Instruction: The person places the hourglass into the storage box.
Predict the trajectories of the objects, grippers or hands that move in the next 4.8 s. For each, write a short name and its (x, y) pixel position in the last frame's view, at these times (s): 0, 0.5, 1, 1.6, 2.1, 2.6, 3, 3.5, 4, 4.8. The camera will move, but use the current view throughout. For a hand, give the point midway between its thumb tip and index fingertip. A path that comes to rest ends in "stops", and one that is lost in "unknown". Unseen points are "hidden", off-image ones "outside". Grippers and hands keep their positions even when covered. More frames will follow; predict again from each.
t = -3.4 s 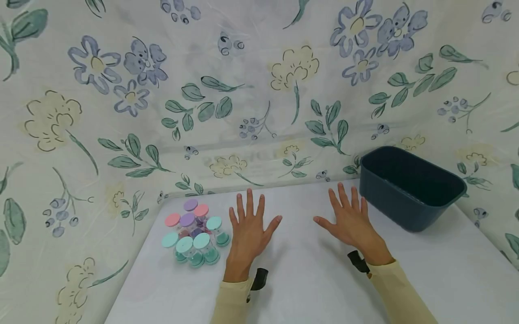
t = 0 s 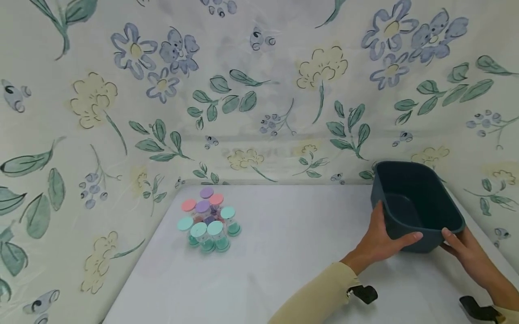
dark teal storage box: (416, 206) (410, 207) (398, 209) (379, 211) (359, 212) (344, 212) (333, 214) (320, 217) (312, 218) (311, 218)
left hand: (385, 212) (378, 211) (368, 212) (349, 215) (328, 217) (312, 219) (302, 222) (288, 225) (281, 227) (279, 226)
right hand: (425, 216) (417, 215) (404, 217) (385, 219) (365, 220) (351, 221) (339, 223) (326, 226) (317, 227) (318, 223)

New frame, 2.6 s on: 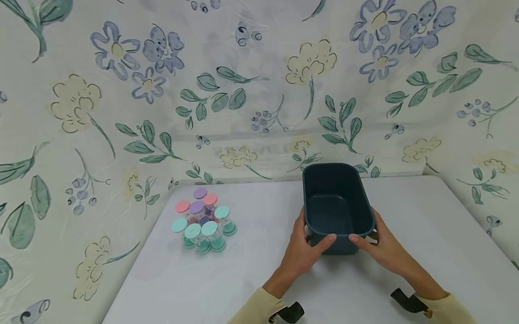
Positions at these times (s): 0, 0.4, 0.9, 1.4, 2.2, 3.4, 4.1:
dark teal storage box: (337, 208) (326, 210) (313, 214) (305, 215) stops
left hand: (305, 216) (295, 219) (281, 223) (274, 225) (272, 224) (271, 224) (196, 211)
right hand: (344, 216) (332, 219) (319, 222) (311, 224) (311, 219) stops

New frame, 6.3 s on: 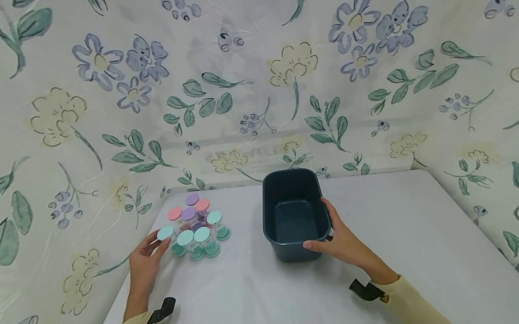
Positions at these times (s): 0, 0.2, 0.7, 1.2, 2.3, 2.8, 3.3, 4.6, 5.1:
mint green hourglass: (173, 241) (160, 240) (145, 226) (178, 202) (253, 179) (268, 182) (279, 190) (285, 196) (288, 199)
left hand: (153, 231) (142, 230) (125, 214) (156, 194) (234, 169) (251, 172) (263, 180) (274, 191) (274, 196)

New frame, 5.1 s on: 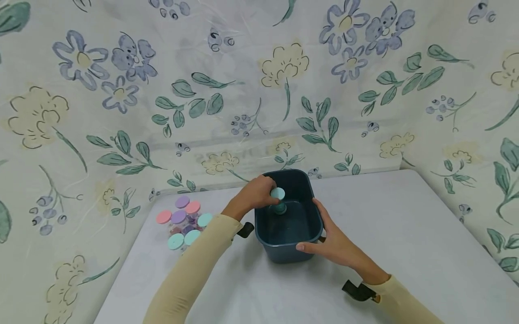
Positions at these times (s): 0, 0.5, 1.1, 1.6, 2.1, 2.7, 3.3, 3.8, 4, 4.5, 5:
pink hourglass: (170, 225) (170, 225) (170, 225) (170, 225) (170, 225) (170, 225) (170, 225) (170, 225) (170, 225) (156, 224) (149, 204)
left hand: (264, 198) (260, 197) (255, 190) (238, 176) (200, 184) (155, 205) (148, 216) (153, 216) (154, 216) (137, 211) (131, 191)

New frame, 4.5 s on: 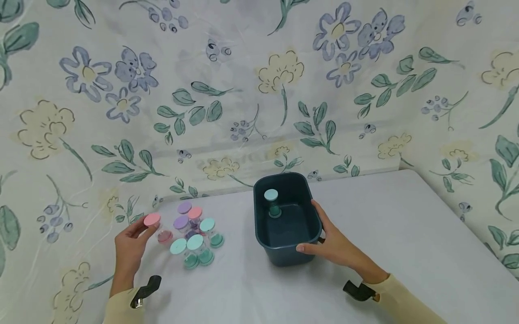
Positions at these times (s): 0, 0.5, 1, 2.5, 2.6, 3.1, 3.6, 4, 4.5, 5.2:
pink hourglass: (159, 229) (152, 208) (188, 187) (271, 205) (272, 205) (276, 209) (275, 214) stops
left hand: (141, 216) (135, 197) (171, 177) (257, 195) (258, 195) (264, 202) (266, 208) (265, 211) stops

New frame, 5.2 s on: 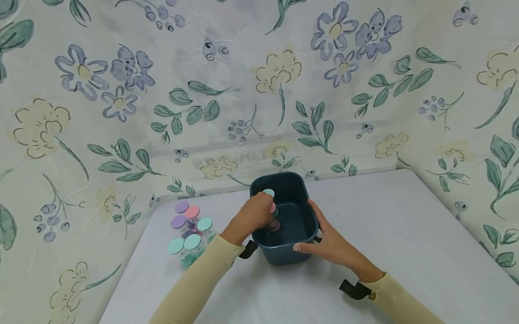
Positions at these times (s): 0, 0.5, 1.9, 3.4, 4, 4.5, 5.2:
mint green hourglass: (182, 253) (182, 253) (182, 253) (173, 248) (166, 225) (193, 204) (237, 198)
left hand: (260, 212) (239, 193) (162, 219) (158, 234) (148, 212) (174, 194) (219, 186)

